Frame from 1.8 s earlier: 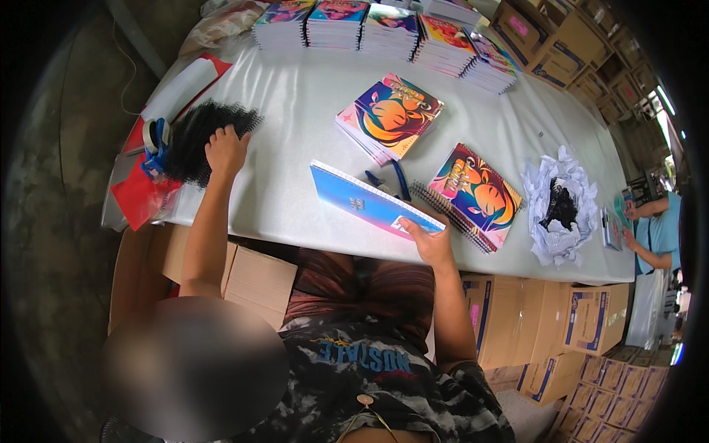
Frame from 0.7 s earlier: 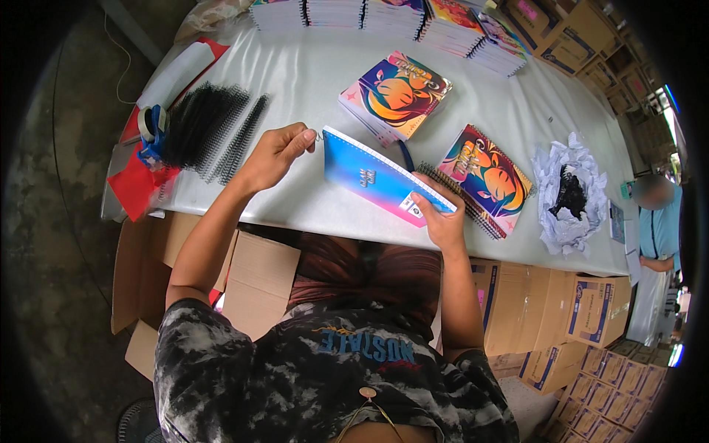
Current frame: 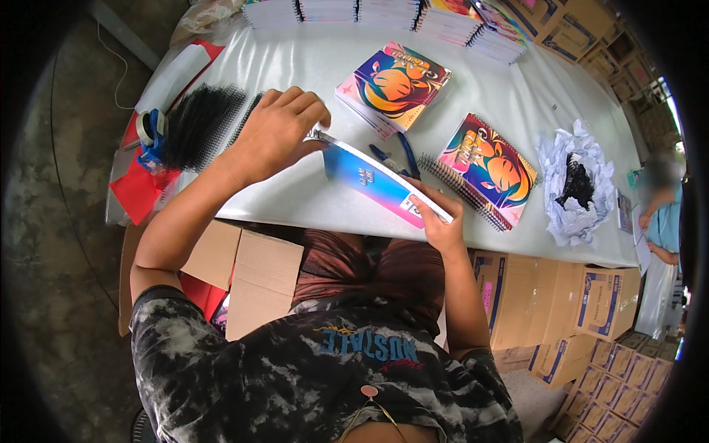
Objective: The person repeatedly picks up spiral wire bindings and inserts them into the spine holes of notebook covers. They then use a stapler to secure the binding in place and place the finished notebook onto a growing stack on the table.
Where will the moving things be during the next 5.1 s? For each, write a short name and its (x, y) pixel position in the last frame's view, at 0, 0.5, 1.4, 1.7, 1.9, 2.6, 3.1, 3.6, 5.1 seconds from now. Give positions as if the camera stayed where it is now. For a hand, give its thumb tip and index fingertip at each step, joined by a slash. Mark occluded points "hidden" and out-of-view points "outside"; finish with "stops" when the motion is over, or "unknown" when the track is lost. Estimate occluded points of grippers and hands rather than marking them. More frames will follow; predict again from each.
colorful Glam Girl notebook: (382, 179) (379, 186) (355, 213) (357, 209) (365, 207) (367, 214) (357, 199) (352, 195) (397, 227)
black spiral binding coil: (312, 133) (316, 136) (281, 163) (291, 162) (310, 156) (306, 162) (316, 153) (330, 167) (407, 189)
left hand: (321, 138)/(325, 117) (331, 145)/(329, 97) (295, 203)/(233, 132) (330, 234)/(309, 177) (350, 269)/(353, 201) (359, 271)/(366, 212) (373, 262)/(367, 185) (382, 258)/(384, 187) (398, 188)/(404, 188)
right hand: (412, 202)/(407, 182) (410, 208)/(405, 186) (380, 232)/(381, 213) (383, 229)/(383, 210) (391, 226)/(394, 207) (385, 224)/(386, 204) (377, 221)/(375, 198) (368, 224)/(370, 195) (408, 199)/(412, 197)

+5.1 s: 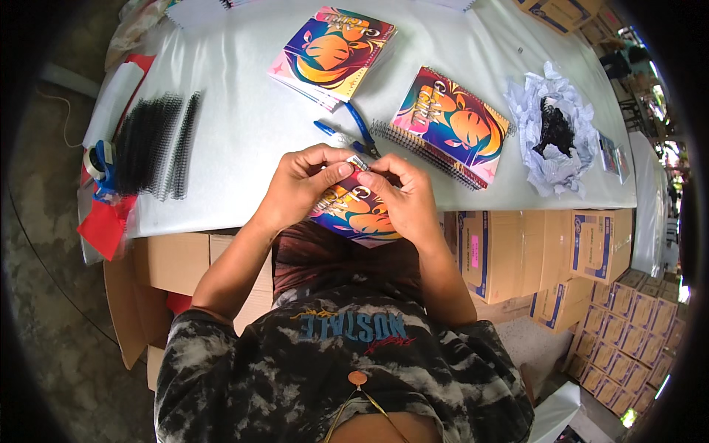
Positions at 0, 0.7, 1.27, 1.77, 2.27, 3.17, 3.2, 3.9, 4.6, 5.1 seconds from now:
colorful Glam Girl notebook: (354, 208) (416, 166) (452, 124) (457, 128) (452, 123) stops
colorful Glam Girl notebook: (332, 53) (332, 53) (332, 53) (332, 53) (332, 53) (344, 172) (339, 168) (357, 155) (357, 151) (354, 148)
black spiral binding coil: (360, 164) (434, 224) (424, 154) (436, 164) (436, 157) hidden hidden hidden hidden hidden
black spiral binding coil: hidden hidden hidden hidden hidden hidden hidden (178, 133) (151, 142) (247, 118)
left hand: (347, 167)/(355, 164) (327, 130)/(316, 87) (456, 59)/(429, 33) (427, 106)/(416, 79) (396, 110)/(395, 58) (257, 165)/(262, 151) (245, 155)/(249, 140) (181, 123)/(173, 128) (153, 133)/(146, 142) (250, 133)/(264, 112)
right hand: (361, 177)/(366, 172) (496, 162)/(499, 151) (481, 172)/(494, 176) (476, 177)/(489, 169) (473, 177)/(503, 176) (372, 185)/(367, 170) (372, 183)/(366, 169) (390, 174)/(389, 149) (390, 169)/(389, 146) (386, 169)/(386, 144)

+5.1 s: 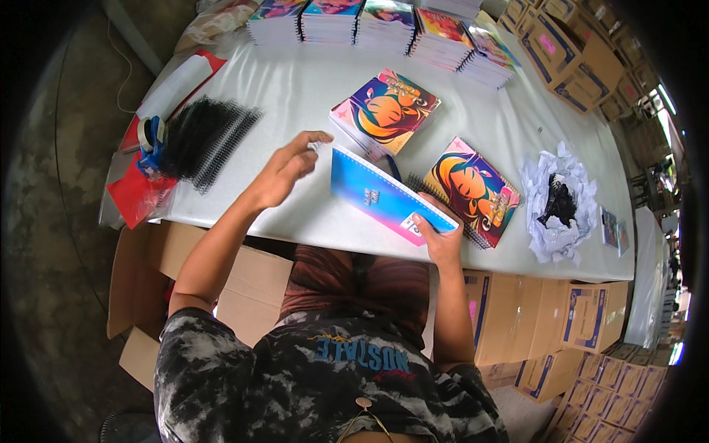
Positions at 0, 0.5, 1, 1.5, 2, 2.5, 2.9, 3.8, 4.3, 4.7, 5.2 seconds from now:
colorful Glam Girl notebook: (388, 196) (387, 195) (383, 206) (369, 215) (361, 220) (343, 234) (347, 233) (342, 228) (334, 233) (336, 210) (301, 211)
black spiral binding coil: (314, 145) (327, 148) (324, 152) (318, 165) (291, 156) (288, 181) (269, 176) (295, 181) (303, 180) (311, 179) (280, 217)
left hand: (314, 158)/(326, 145) (323, 146)/(318, 157) (319, 172)/(333, 143) (315, 163)/(325, 149) (322, 255)/(330, 204) (316, 205)/(257, 128) (318, 253)/(282, 182) (333, 291)/(340, 236) (343, 279)/(338, 204) (342, 297)/(360, 248) (356, 60)/(349, 21)
right hand: (415, 216)/(418, 196) (415, 214)/(416, 195) (411, 227)/(409, 210) (398, 233)/(395, 214) (385, 239)/(387, 220) (364, 245)/(365, 230) (360, 244)/(362, 225) (364, 242)/(366, 223) (353, 241)/(353, 219) (356, 232)/(359, 209) (322, 244)/(309, 223)

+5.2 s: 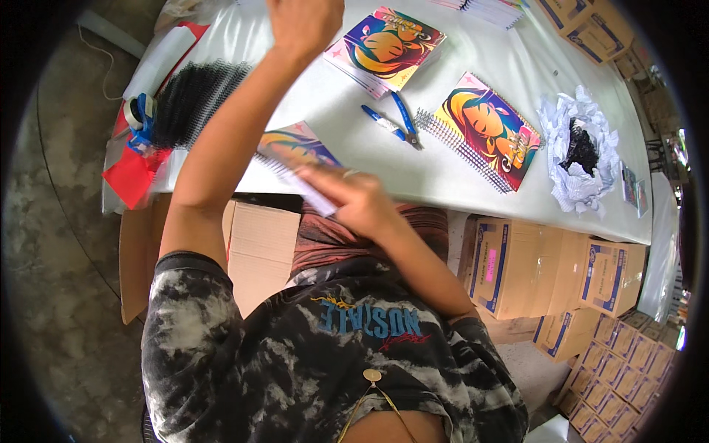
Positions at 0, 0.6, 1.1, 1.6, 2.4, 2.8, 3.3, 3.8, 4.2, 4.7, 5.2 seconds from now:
colorful Glam Girl notebook: (299, 161) (358, 154) (326, 145) (287, 186) (339, 145) (316, 142) (323, 143) (383, 128) (400, 186) (462, 160) (490, 124)
black spiral binding coil: (275, 168) (289, 142) (304, 117) (267, 193) (315, 118) (302, 137) (318, 127) (394, 135) (421, 169) (500, 133) (509, 101)
left hand: outside (379, 140)/(347, 45) (350, 237)/(350, 163) (362, 11)/outside (349, 248)/(367, 189) (356, 235)/(367, 182) (366, 250)/(376, 170) (400, 233)/(381, 141) (387, 159)/(394, 149) (432, 143)/(431, 122) (449, 93)/(437, 99)
right hand: (324, 193)/(307, 171) (379, 161)/(374, 135) (365, 172)/(361, 148) (322, 212)/(299, 193) (377, 171)/(372, 144) (356, 189)/(350, 159) (365, 183)/(364, 150) (358, 213)/(379, 146) (409, 176)/(414, 165) (514, 172)/(541, 162) (521, 163)/(524, 160)

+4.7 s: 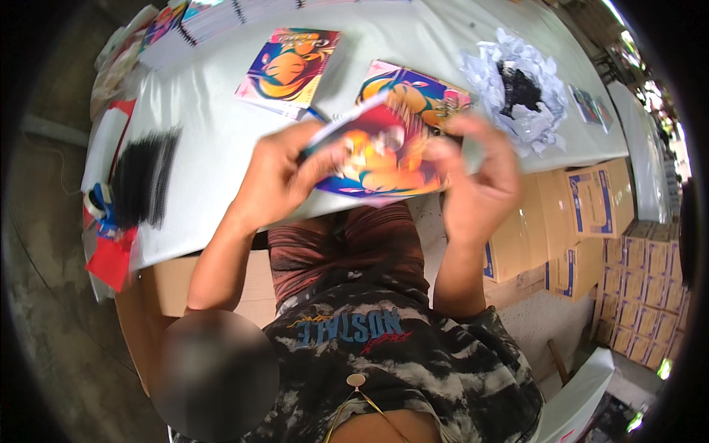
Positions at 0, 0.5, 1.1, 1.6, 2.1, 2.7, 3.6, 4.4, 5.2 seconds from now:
colorful Glam Girl notebook: (377, 153) (416, 101) stops
colorful Glam Girl notebook: (288, 68) (288, 68) (288, 72) (304, 181) (300, 171) (315, 148) (309, 151) (281, 177) (284, 213)
black spiral binding coil: (408, 111) (428, 72) (427, 68) hidden hidden hidden hidden hidden hidden
black spiral binding coil: hidden hidden hidden hidden (167, 161) (145, 164) (210, 145) (190, 158) (204, 198)
left hand: (340, 149)/(337, 128) (363, 87)/(356, 96) (266, 118)/(276, 89) (263, 188)/(261, 177) (174, 162)/(162, 164) (148, 153)/(143, 157) (230, 145)/(228, 121) (265, 211)/(220, 157) (231, 216)/(144, 168)
right hand: (433, 144)/(457, 122) (459, 127)/(463, 123) (462, 133)/(487, 134) (331, 186)/(328, 172) (330, 177)/(319, 160) (348, 153)/(342, 131) (344, 160)/(335, 144) (318, 185)/(303, 168) (303, 216)/(289, 197)

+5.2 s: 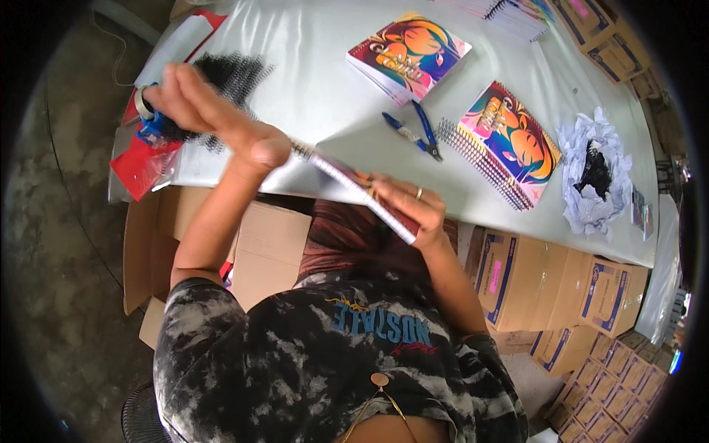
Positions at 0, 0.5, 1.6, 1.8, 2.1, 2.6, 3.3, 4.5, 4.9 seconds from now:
colorful Glam Girl notebook: (363, 194) (372, 190) (345, 150) (371, 185) (367, 173) (420, 204) (532, 130) (513, 140) (513, 140)
colorful Glam Girl notebook: (408, 54) (408, 54) (408, 54) (408, 54) (408, 54) (408, 54) (408, 54) (394, 55) (383, 43)
black spiral binding coil: (295, 147) (303, 134) (330, 119) (336, 127) (347, 142) (429, 143) (533, 195) (493, 164) (493, 164)
left hand: (314, 176)/(238, 86) (359, 218)/(350, 178) (387, 236)/(384, 143) (393, 228)/(396, 129) (396, 244)/(413, 164) (403, 146)/(411, 139) (481, 106)/(459, 60) (337, 90)/(357, 65) (392, 71)/(386, 64)
right hand: (379, 204)/(377, 181) (389, 197)/(390, 175) (380, 191)/(376, 163) (377, 192)/(374, 162) (370, 196)/(371, 161) (435, 173)/(440, 146) (578, 196)/(599, 197) (418, 167)/(440, 139) (430, 184)/(443, 157)

